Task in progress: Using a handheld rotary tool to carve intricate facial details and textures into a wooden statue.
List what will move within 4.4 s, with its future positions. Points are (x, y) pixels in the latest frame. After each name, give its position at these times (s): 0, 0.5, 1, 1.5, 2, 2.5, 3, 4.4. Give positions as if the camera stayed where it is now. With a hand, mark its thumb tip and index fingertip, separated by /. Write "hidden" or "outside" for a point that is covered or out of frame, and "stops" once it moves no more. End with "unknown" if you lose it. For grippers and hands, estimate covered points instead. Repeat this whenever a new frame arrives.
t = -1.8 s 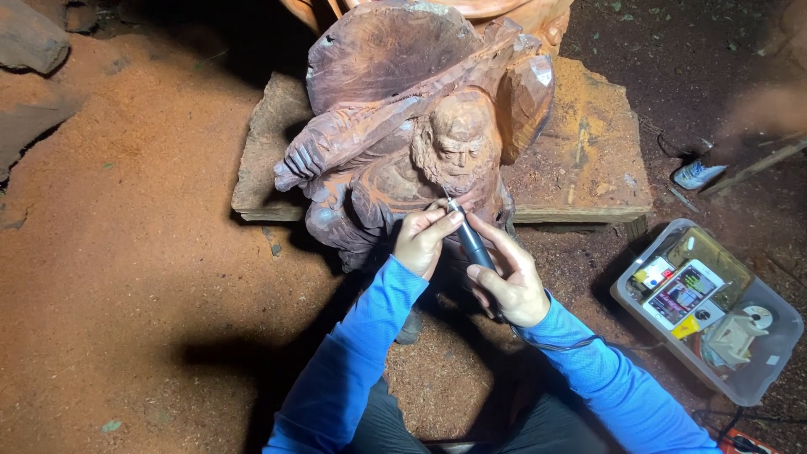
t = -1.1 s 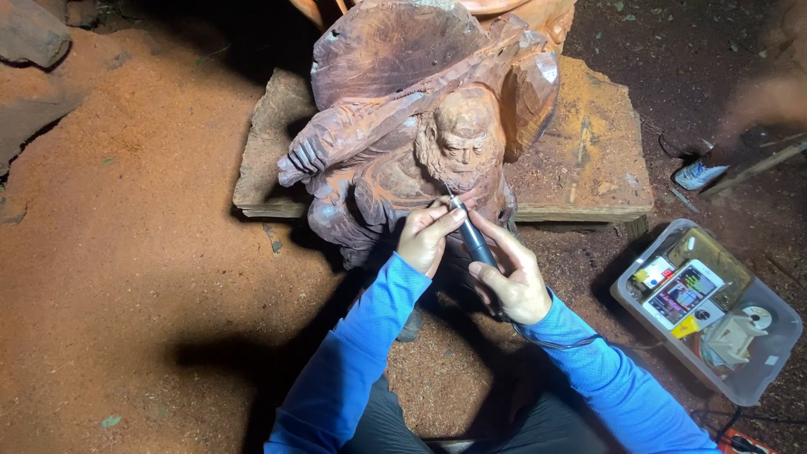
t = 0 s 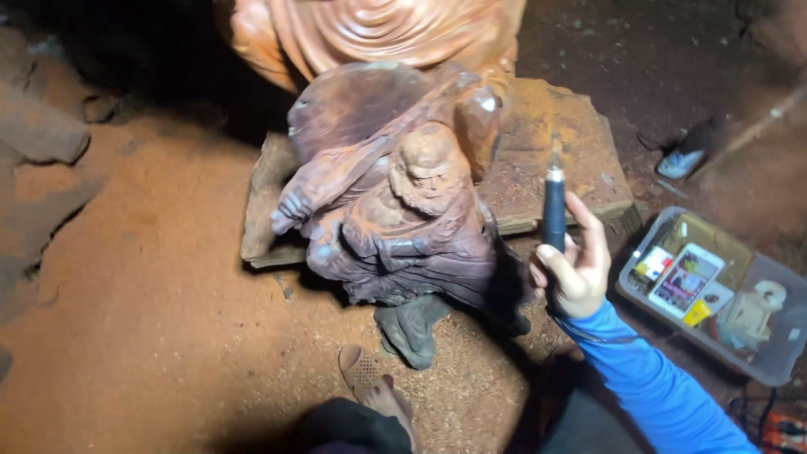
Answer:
black handheld rotary carving tool: (554, 212) (487, 243) (441, 248) (438, 243) (445, 246) (444, 246) (436, 251) (444, 258)
left hand: outside (468, 322)/(471, 317) (439, 222)/(446, 228) (432, 215)/(438, 223) (438, 223)/(441, 218) (441, 225)/(449, 220) (433, 226)/(443, 230) (440, 235)/(451, 234)
right hand: (543, 249)/(573, 197) (489, 273)/(499, 220) (442, 275)/(443, 227) (440, 270)/(440, 224) (444, 273)/(446, 227) (429, 278)/(438, 230) (435, 273)/(439, 227) (441, 281)/(444, 237)

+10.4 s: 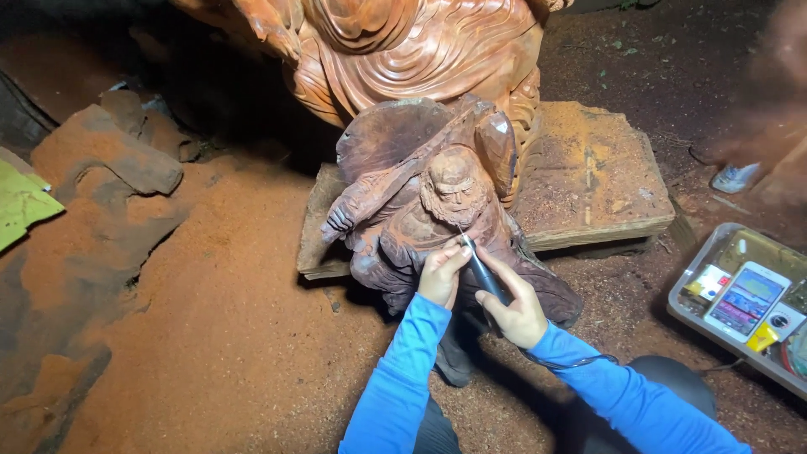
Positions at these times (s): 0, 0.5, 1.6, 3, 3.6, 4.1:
black handheld rotary carving tool: (483, 274) (481, 270) (488, 270) (510, 261) stops
left hand: (475, 250)/(483, 248) (474, 246)/(483, 248) (478, 247)/(485, 253) (497, 240)/(501, 243) (497, 239)/(501, 248) (497, 235)/(499, 241)
right hand: (477, 290)/(478, 251) (479, 288)/(479, 247) (486, 288)/(484, 247) (512, 279)/(501, 238) (509, 278)/(499, 237) (510, 273)/(500, 231)

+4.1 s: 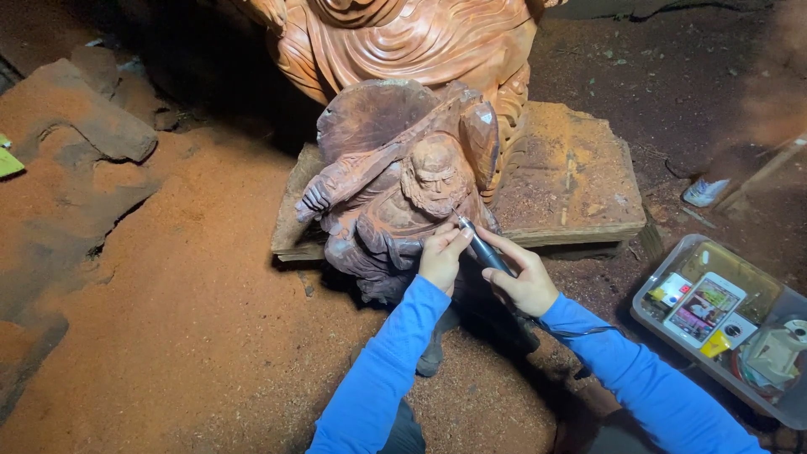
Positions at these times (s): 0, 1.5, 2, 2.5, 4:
left hand: (474, 229)/(476, 236) (471, 229)/(472, 220) (473, 230)/(472, 220) (473, 229)/(472, 218) (478, 221)/(478, 227)

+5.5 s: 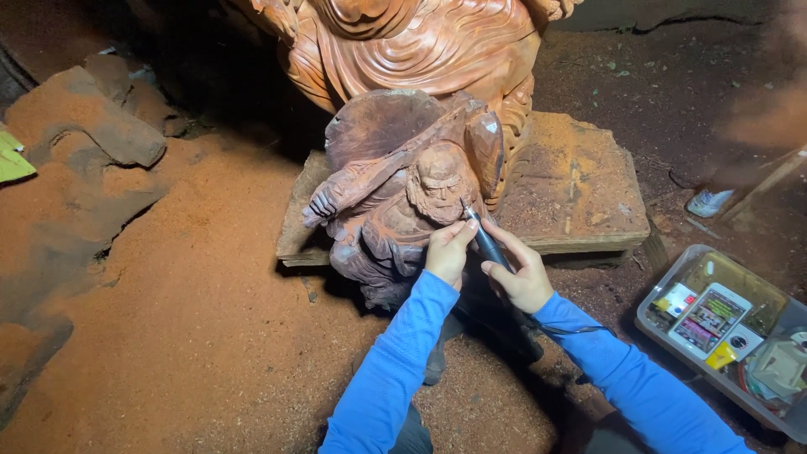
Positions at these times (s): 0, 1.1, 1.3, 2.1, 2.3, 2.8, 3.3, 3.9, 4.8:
black handheld rotary carving tool: (487, 245) (485, 249) (485, 250) (444, 259) stops
left hand: (479, 221)/(483, 230) (478, 226)/(481, 233) (479, 227)/(483, 233) (437, 234)/(445, 239) stops
right hand: (480, 264)/(481, 225) (482, 266)/(483, 228) (483, 267)/(483, 229) (438, 282)/(442, 237) (438, 280)/(444, 235) stops

